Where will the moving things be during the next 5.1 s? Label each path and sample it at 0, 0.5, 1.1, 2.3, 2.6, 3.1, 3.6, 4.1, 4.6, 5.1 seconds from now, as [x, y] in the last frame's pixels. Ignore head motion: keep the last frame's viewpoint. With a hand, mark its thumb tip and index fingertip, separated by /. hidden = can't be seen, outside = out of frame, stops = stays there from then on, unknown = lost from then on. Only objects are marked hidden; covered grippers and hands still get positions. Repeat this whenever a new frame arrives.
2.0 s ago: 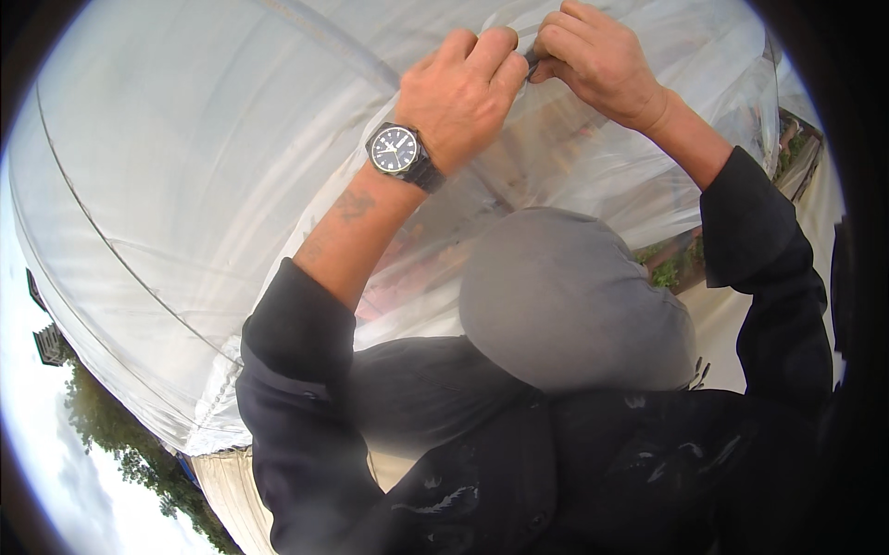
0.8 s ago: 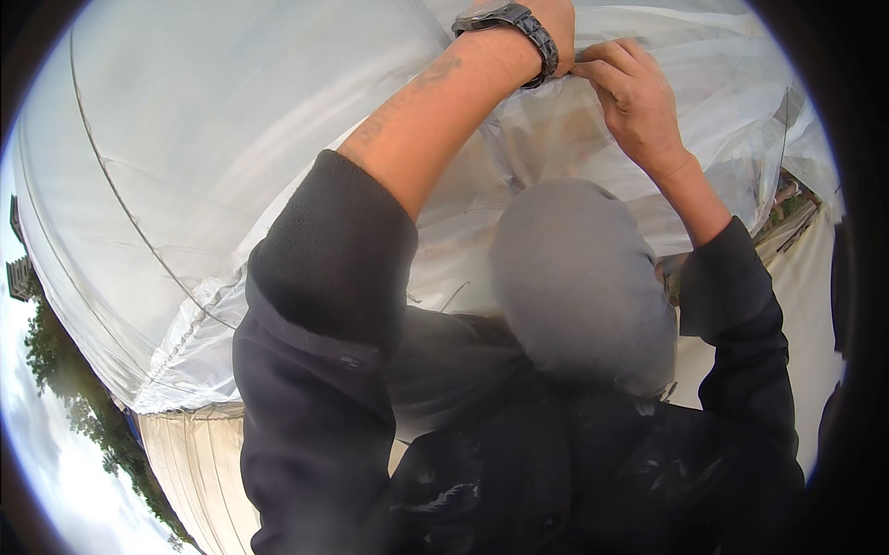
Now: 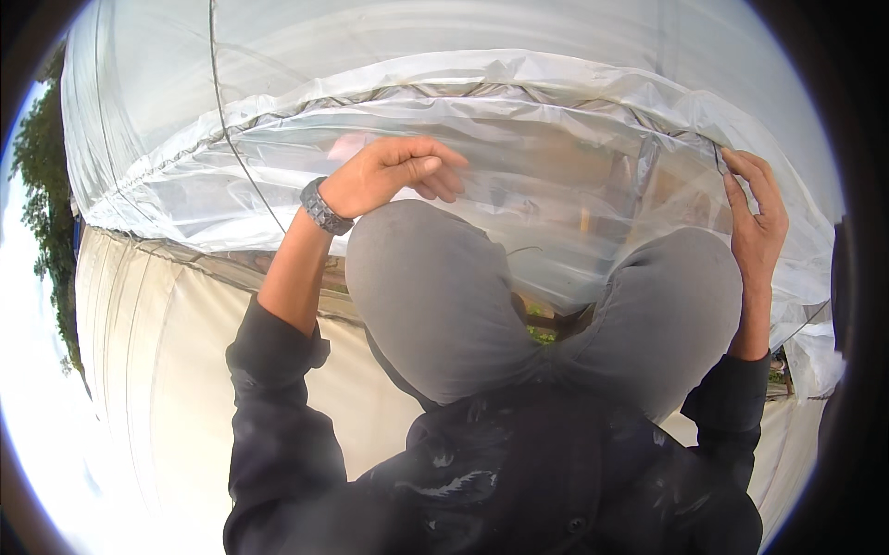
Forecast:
black zigzag spring wire: hidden hidden [253, 222] [189, 227] [139, 132] hidden hidden [785, 168] [770, 191] [781, 229]
left hand: [442, 177]/[462, 174] [434, 266]/[433, 244] [301, 260]/[305, 250] [50, 407]/[48, 392] [54, 381]/[54, 367] [31, 250]/[34, 237] unknown
right hand: [729, 179]/[725, 154] [643, 198]/[617, 159] [651, 174]/[633, 149] [447, 213]/[380, 170] [154, 307]/[107, 195] unknown

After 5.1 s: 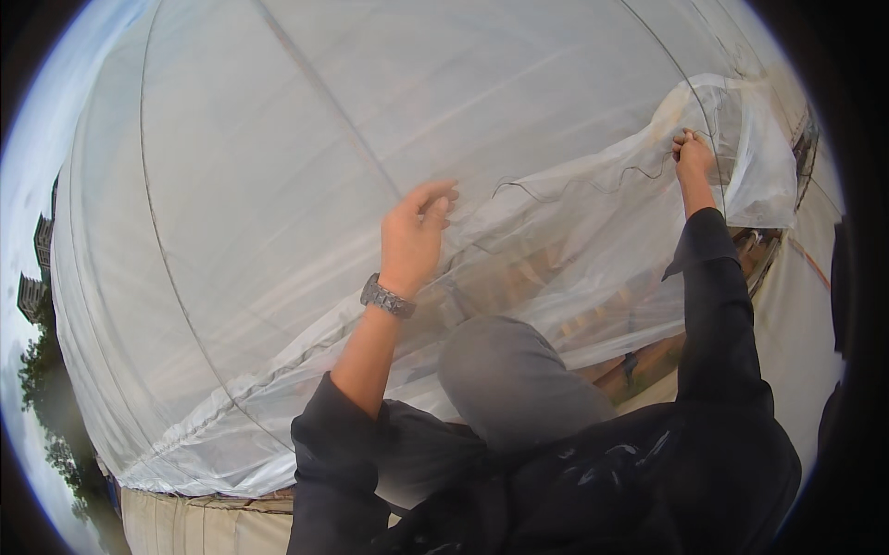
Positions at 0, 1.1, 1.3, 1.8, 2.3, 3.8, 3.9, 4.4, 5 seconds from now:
black zigzag spring wire: [642, 172] [637, 166] [645, 174] [590, 193] [592, 215] [581, 232] [576, 237] [573, 242] [583, 214]
left hand: [447, 200]/[455, 181] [498, 219]/[499, 215] [504, 217]/[507, 214] [490, 211]/[494, 216] [468, 212]/[467, 198] [471, 244]/[465, 241] [469, 252]/[468, 250] [475, 261]/[478, 256] [459, 230]/[458, 211]
right hand: [686, 131]/[681, 127] [680, 129]/[674, 126] [698, 112]/[690, 108] [600, 183]/[592, 161] [533, 231]/[555, 225] [519, 256]/[553, 236] [520, 263]/[553, 241] [528, 273]/[556, 247] [516, 236]/[549, 223]

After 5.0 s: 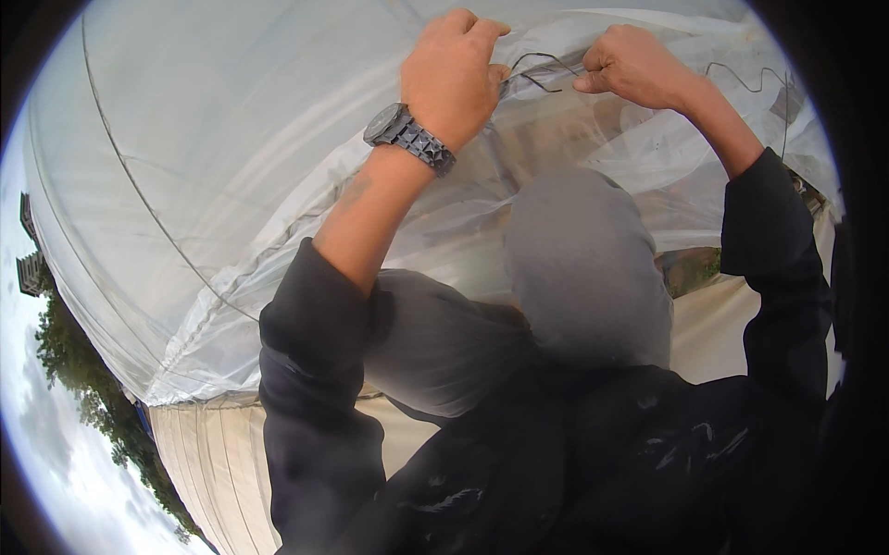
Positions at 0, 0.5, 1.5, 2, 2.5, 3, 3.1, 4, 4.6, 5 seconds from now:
black zigzag spring wire: [667, 76] [685, 103] [666, 91] [665, 83] [669, 75] [677, 77] [680, 79] [709, 90] [714, 87] [722, 109]
left hand: [499, 60]/[499, 34] [535, 91]/[538, 79] [526, 84]/[536, 80] [526, 83]/[533, 78] [543, 72]/[540, 69] [556, 80]/[537, 53] [560, 83]/[539, 50] [542, 71]/[520, 46] [543, 73]/[525, 55] [529, 84]/[533, 75]
right hand: [574, 79]/[621, 73] [627, 108]/[667, 94] [576, 94]/[573, 73] [571, 86]/[578, 71] [571, 75]/[585, 67] [587, 68]/[589, 57] [589, 70]/[588, 58] [611, 60]/[607, 47] [601, 73]/[606, 67] [604, 69]/[642, 73]

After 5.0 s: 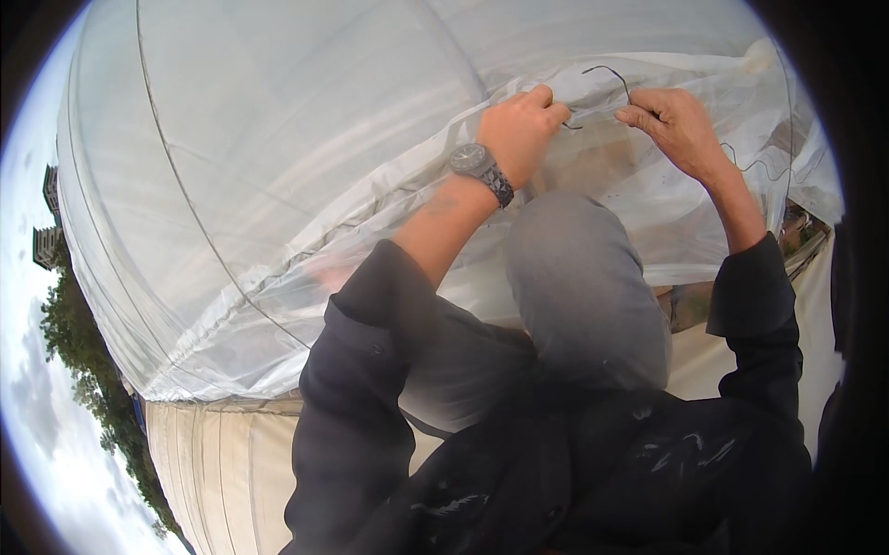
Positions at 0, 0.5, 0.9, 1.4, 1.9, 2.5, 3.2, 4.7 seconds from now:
black zigzag spring wire: [721, 144] [688, 139] [678, 134] [679, 133] [681, 123] [681, 117] [714, 134] [723, 115]
left hand: [552, 124]/[556, 116] [563, 127]/[556, 119] [562, 135]/[556, 122] [569, 123]/[559, 111] [571, 120]/[558, 87] [571, 111]/[569, 83] [563, 114]/[546, 97] [582, 106]/[565, 90]
right hand: [618, 112]/[651, 116] [589, 133]/[594, 113] [583, 129]/[594, 117] [587, 118]/[600, 115] [596, 109]/[607, 102] [590, 105]/[590, 92] [628, 118]/[645, 117] [623, 123]/[643, 122]

